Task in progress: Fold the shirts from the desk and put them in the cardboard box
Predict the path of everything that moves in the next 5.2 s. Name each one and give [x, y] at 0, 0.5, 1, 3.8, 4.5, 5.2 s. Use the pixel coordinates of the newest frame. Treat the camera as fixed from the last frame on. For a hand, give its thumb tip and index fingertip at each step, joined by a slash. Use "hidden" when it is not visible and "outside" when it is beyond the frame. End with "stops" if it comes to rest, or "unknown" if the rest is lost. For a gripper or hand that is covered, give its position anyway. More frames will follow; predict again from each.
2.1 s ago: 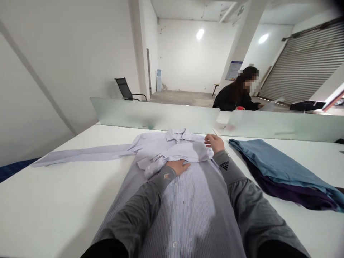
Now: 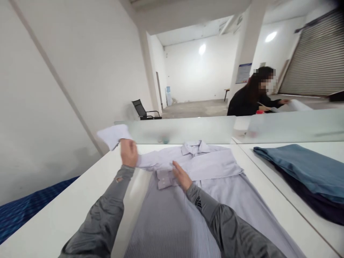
lavender striped shirt: [199, 190] [196, 196] [195, 195] outside [199, 178] [202, 217]
left hand: [134, 146]/[136, 145] [176, 167]/[176, 163] [171, 160]/[169, 157] outside [160, 186]/[161, 178] [152, 255]/[165, 233]
right hand: [174, 170]/[172, 160] [218, 161]/[218, 160] unknown

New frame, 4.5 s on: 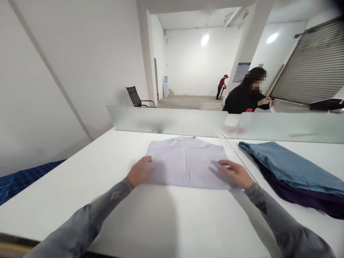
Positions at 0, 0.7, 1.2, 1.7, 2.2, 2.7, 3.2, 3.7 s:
lavender striped shirt: [187, 165] [186, 196] [188, 192] [159, 188] [161, 188] [161, 204] [172, 206] outside
left hand: [151, 170]/[152, 163] [140, 225]/[153, 209] [190, 193]/[190, 179] outside/[171, 222] [141, 240]/[150, 224] [108, 208]/[124, 198] [135, 210]/[128, 207] outside
right hand: [220, 171]/[218, 164] [257, 241]/[238, 213] [233, 195]/[230, 195] [154, 183]/[154, 170] [144, 210]/[139, 194] [171, 215]/[169, 214] [185, 191]/[187, 186] [38, 235]/[59, 225]

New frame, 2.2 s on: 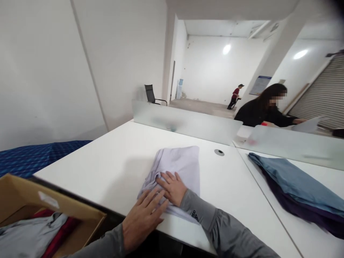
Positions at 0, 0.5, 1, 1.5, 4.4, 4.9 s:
lavender striped shirt: [176, 178] [177, 191] [183, 196] [15, 239] hidden hidden
blue checked shirt: [301, 185] [301, 185] hidden hidden [197, 181] [196, 186]
left hand: [159, 214]/[167, 204] [133, 184]/[144, 180] [153, 191]/[147, 188] outside unknown
right hand: [160, 193]/[156, 180] [186, 200]/[183, 200] [196, 186]/[197, 183] [93, 188]/[104, 186] [215, 205]/[210, 200] [227, 206]/[225, 188]

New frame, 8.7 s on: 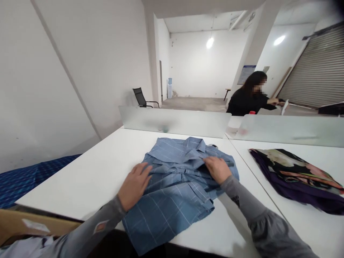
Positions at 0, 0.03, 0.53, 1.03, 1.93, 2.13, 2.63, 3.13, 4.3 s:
blue checked shirt: [177, 185] [178, 184] [182, 181] [176, 170] [172, 163] [172, 166] [176, 187] [178, 189] [184, 191]
left hand: [150, 176]/[153, 167] [155, 173]/[159, 166] [159, 145]/[156, 143] [157, 131]/[153, 129] [141, 170]/[144, 168] [150, 178]/[153, 176] [167, 247]/[179, 237] [171, 246]/[181, 221] [181, 196]/[184, 181]
right hand: [205, 164]/[202, 163] [204, 167]/[201, 167] [229, 162]/[235, 167] [215, 133]/[215, 132] [199, 168]/[197, 166] [187, 192]/[183, 175] [243, 188]/[240, 192] [249, 224]/[239, 214] [209, 187]/[206, 177]

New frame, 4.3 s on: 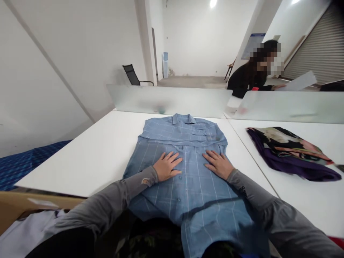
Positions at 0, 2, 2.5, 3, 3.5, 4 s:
blue checked shirt: [183, 168] [182, 182] [183, 184] [184, 188] [186, 171] [185, 139]
left hand: [180, 173]/[182, 159] [107, 224]/[106, 220] [120, 233]/[124, 217] [107, 233]/[111, 209] [104, 168]/[107, 163] [147, 123]/[145, 125]

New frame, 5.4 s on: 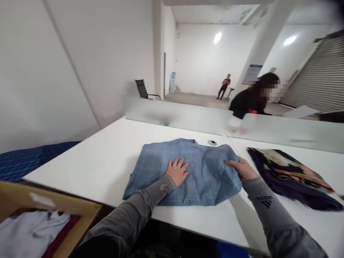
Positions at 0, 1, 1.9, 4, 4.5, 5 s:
blue checked shirt: [185, 173] [163, 170] [160, 169] hidden hidden hidden
left hand: [188, 173]/[187, 164] [156, 182]/[152, 177] [138, 175]/[128, 168] unknown
right hand: [221, 160]/[221, 159] [154, 172]/[154, 161] [174, 150]/[180, 149] [189, 164]/[188, 165] [190, 166]/[186, 167] [197, 165]/[194, 166]

